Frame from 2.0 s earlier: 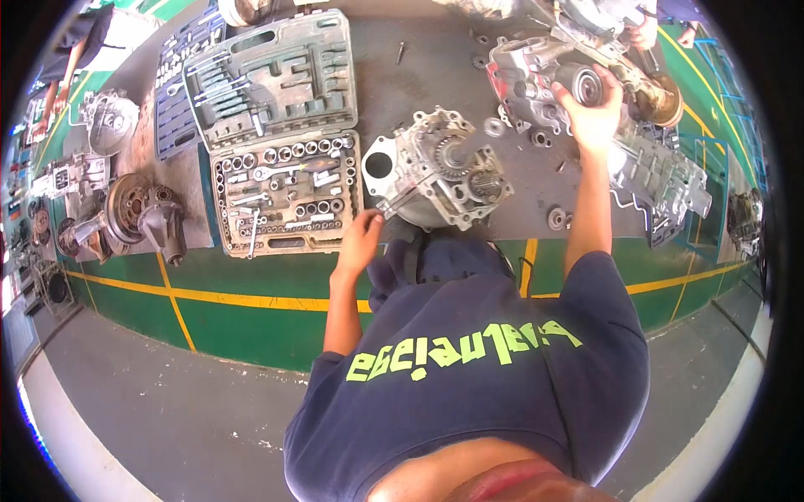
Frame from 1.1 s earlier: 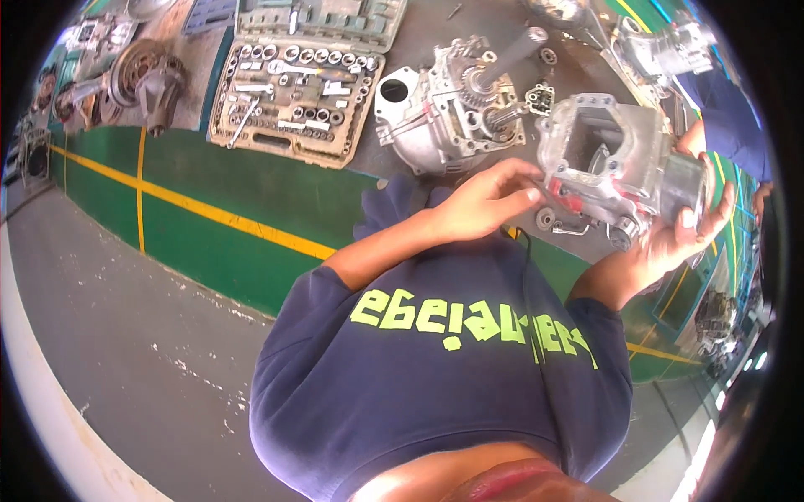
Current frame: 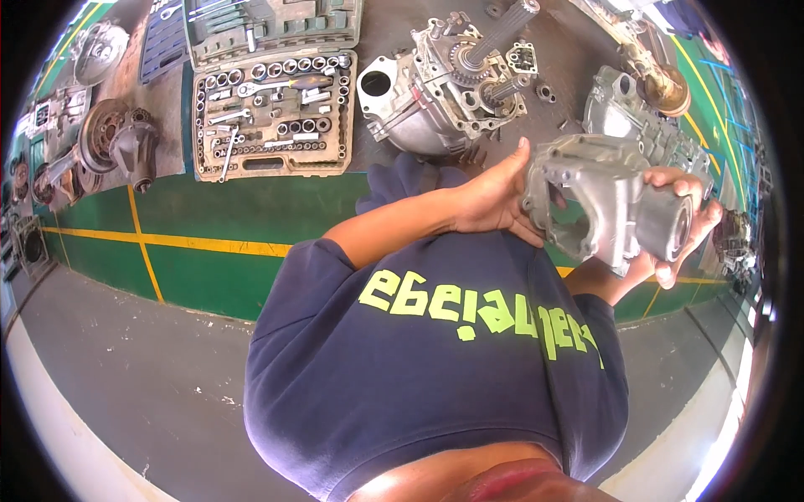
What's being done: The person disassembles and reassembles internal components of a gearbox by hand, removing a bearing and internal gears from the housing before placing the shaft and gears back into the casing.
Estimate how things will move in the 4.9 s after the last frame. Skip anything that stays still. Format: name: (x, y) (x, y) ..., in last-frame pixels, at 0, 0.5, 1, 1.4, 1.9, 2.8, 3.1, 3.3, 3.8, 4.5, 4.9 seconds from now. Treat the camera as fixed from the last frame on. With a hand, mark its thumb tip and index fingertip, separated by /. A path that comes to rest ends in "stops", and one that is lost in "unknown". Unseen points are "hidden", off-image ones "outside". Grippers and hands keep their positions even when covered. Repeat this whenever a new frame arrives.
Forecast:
silver gearbox extension housing with round end: (605, 201) (614, 125) (599, 63) (535, 29) (524, 20) (522, 17) (508, 18) (514, 20) (493, 21) (467, 23) (477, 33)
left hand: (525, 138)/(564, 191) (551, 156)/(579, 173) (538, 160)/(540, 158) (424, 78)/(428, 80) (441, 18)/outside outside outside outside outside/(447, 7) (394, 34)/(419, 25) (426, 45)/(426, 29)
right hand: (658, 284)/(716, 206) (704, 236)/(725, 188) unknown

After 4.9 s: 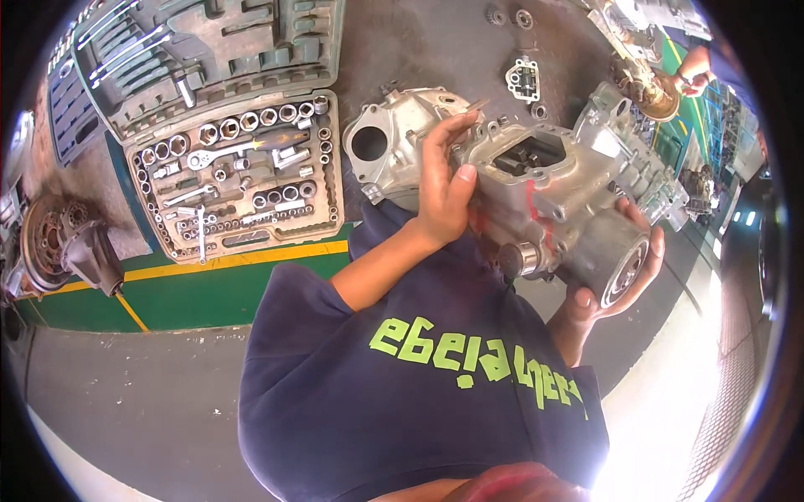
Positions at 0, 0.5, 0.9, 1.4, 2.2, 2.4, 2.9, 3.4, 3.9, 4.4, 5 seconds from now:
silver gearbox extension housing with round end: (550, 201) (547, 208) (553, 211) (560, 216) (549, 221) stops
dark steel bolt: hidden hidden hidden hidden (496, 163) (496, 163) (492, 157) (492, 156) (528, 272) (502, 297) (503, 286)
dark steel bolt: hidden hidden hidden hidden (462, 188) (462, 188) (462, 188) (464, 217) (520, 265) (486, 285) (460, 211)
left hand: (470, 168)/(461, 118) (469, 180)/(467, 126) (465, 174)/(472, 126) (441, 141)/(433, 109) (406, 225)/(404, 213) (456, 215)/(449, 196) (458, 203)/(448, 187) (463, 220)/(455, 205) (502, 275)/(516, 251) (473, 290)/(478, 262) (457, 208)/(459, 191)
right hand: (584, 298)/(662, 227) (590, 302)/(658, 223) (588, 298)/(658, 223) (558, 275)/(654, 235) (461, 188)/(471, 180) (462, 182)/(471, 176) (477, 153)/(488, 150) (481, 156)/(479, 149) (518, 267)/(514, 253) (495, 290)/(494, 273) (497, 285)/(505, 264)

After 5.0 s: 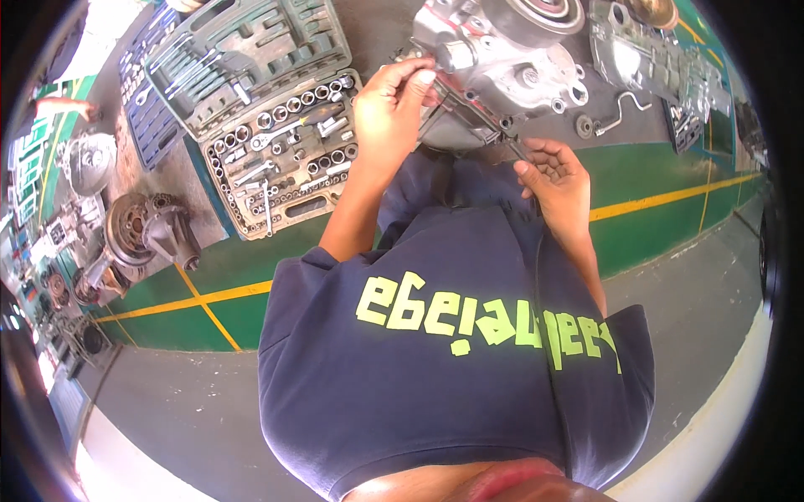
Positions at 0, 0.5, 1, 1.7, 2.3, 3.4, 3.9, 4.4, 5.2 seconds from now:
silver gearbox extension housing with round end: (505, 44) (505, 44) (505, 44) (505, 44) (505, 44) (505, 44) (479, 37) (521, 18) (613, 119)
dark steel bolt: (518, 151) (538, 145) (546, 137) (527, 126) (523, 121) (540, 128) hidden hidden hidden
dark steel bolt: (425, 73) (416, 58) hidden hidden hidden hidden hidden hidden hidden
left hand: (425, 75)/(427, 67) (422, 60)/(414, 58) (419, 71)/(410, 59) (417, 84)/(409, 59) (408, 85)/(412, 65) (420, 78)/(413, 64) (379, 37)/(393, 29) (412, 29)/(407, 8) (469, 78)/(443, 56)
right hand: (520, 163)/(525, 145) (534, 157)/(538, 147) (537, 154)/(538, 136) (519, 145)/(531, 132) (503, 139)/(527, 141) (519, 138)/(542, 138) (538, 68)/(593, 28) (501, 2)/outside (606, 107)/(636, 108)

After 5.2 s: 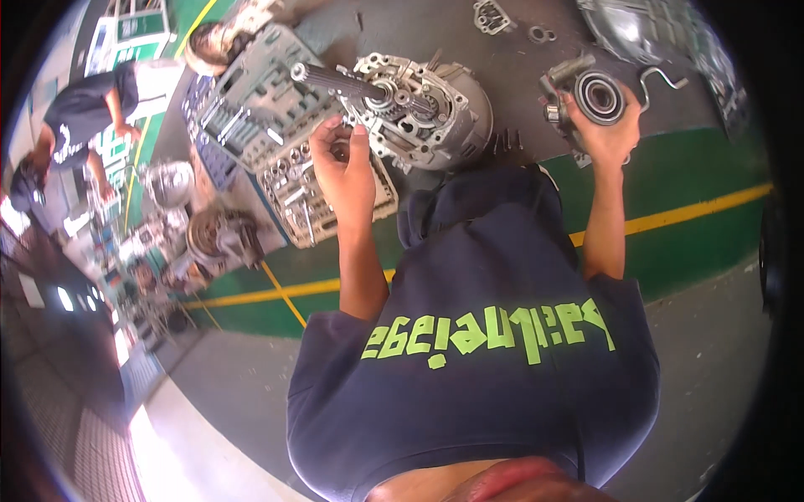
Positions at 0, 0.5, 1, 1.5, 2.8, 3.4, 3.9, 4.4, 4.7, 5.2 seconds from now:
silver gearbox extension housing with round end: (584, 107) (536, 93) (535, 91) (542, 94) stops
small steel gear with raised hub: (538, 34) (538, 34) (538, 34) (538, 34) (536, 34) outside (283, 66) (337, 89) (370, 94) (370, 90)
left hand: (362, 129)/(339, 117) (426, 124)/(412, 129) (422, 129)/(407, 138) (430, 149)/(405, 136) (437, 157)/(426, 147) (404, 153)/(398, 142) (353, 152)/(352, 142) (349, 138)/(347, 126) (368, 120)/(361, 104) (396, 109)/(363, 87)
right hand: (568, 94)/(615, 84) (525, 98)/(553, 76) (543, 98)/(556, 78) (541, 52)/(559, 34) (531, 46)/(542, 27) (486, 7)/outside (348, 63)/(301, 19) (380, 100)/(356, 58) (397, 89)/(386, 70) (345, 39)/(343, 41)

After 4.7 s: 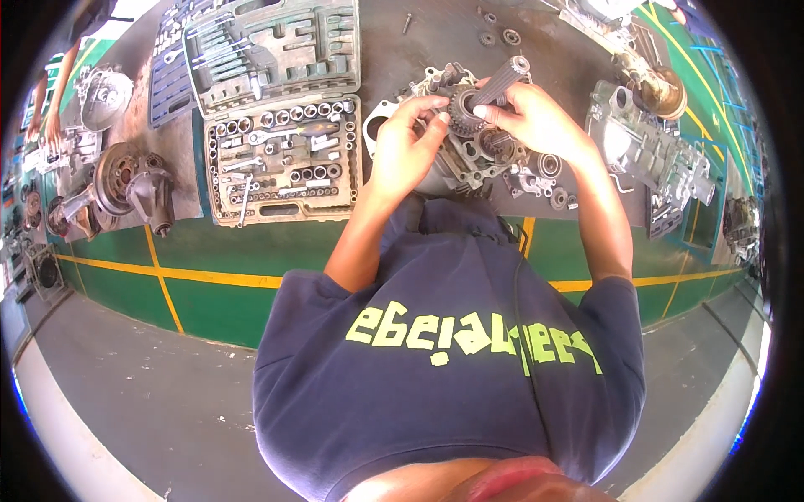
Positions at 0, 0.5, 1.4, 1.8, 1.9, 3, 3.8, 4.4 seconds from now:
small metal sleeve ring: hidden hidden hidden hidden hidden outside (445, 44) (462, 36)
left hand: (444, 123)/(441, 105) (472, 129)/(444, 91) (350, 62)/(349, 59) outside outside outside (445, 58)/(447, 31) (480, 50)/(452, 29)
right hand: (486, 114)/(478, 91) (523, 61)/(503, 55) (505, 121)/(503, 114) (520, 145)/(514, 142) (520, 149)/(514, 146) (516, 140)/(513, 137) (517, 152)/(515, 148) (550, 205)/(561, 205)

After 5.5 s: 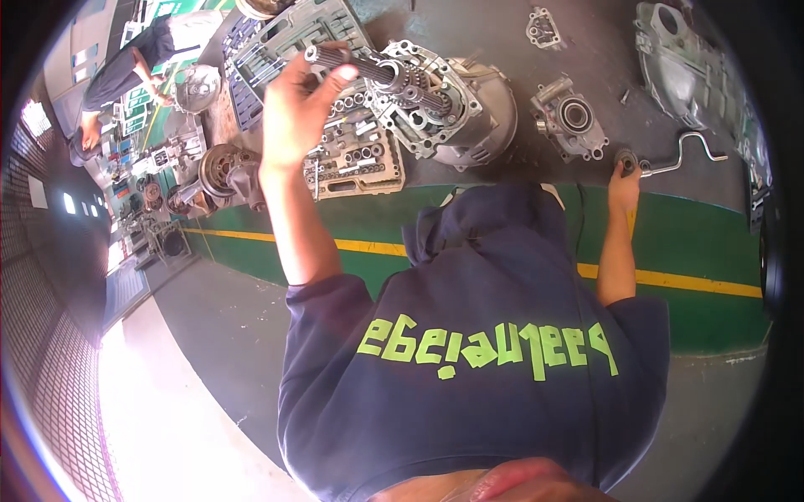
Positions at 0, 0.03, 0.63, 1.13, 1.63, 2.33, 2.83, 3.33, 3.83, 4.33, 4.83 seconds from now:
small steel gear with raised hub: (396, 75) (396, 75) (391, 81) (397, 82) (400, 80) (408, 73) (402, 73) (390, 74) (350, 44) (341, 40) (342, 46)
large flat steel gear: (626, 161) (626, 160) (625, 162) (646, 166) (418, 96) (424, 95) (431, 93) (445, 84) (456, 96) (423, 97) (440, 97)
small metal sleeve ring: (332, 61) (349, 66) (383, 76) hidden hidden hidden hidden hidden hidden hidden hidden
left hand: (353, 71)/(341, 51) (363, 76)/(351, 55) (408, 100)/(382, 63) (400, 81)/(392, 65) (404, 80)/(399, 63) (418, 97)/(400, 58) (416, 95)/(388, 56) (407, 91)/(373, 48) (364, 65)/(336, 31) (363, 64)/(316, 28) (366, 68)/(318, 31)
right hand: (621, 162)/(635, 166) (621, 162)/(635, 166) (621, 161)/(634, 169) (648, 170)/(652, 168) (444, 107)/(448, 72) (430, 101)/(426, 73) (432, 102)/(431, 77) (433, 101)/(425, 67) (453, 110)/(446, 76) (431, 106)/(433, 80) (441, 110)/(450, 82)

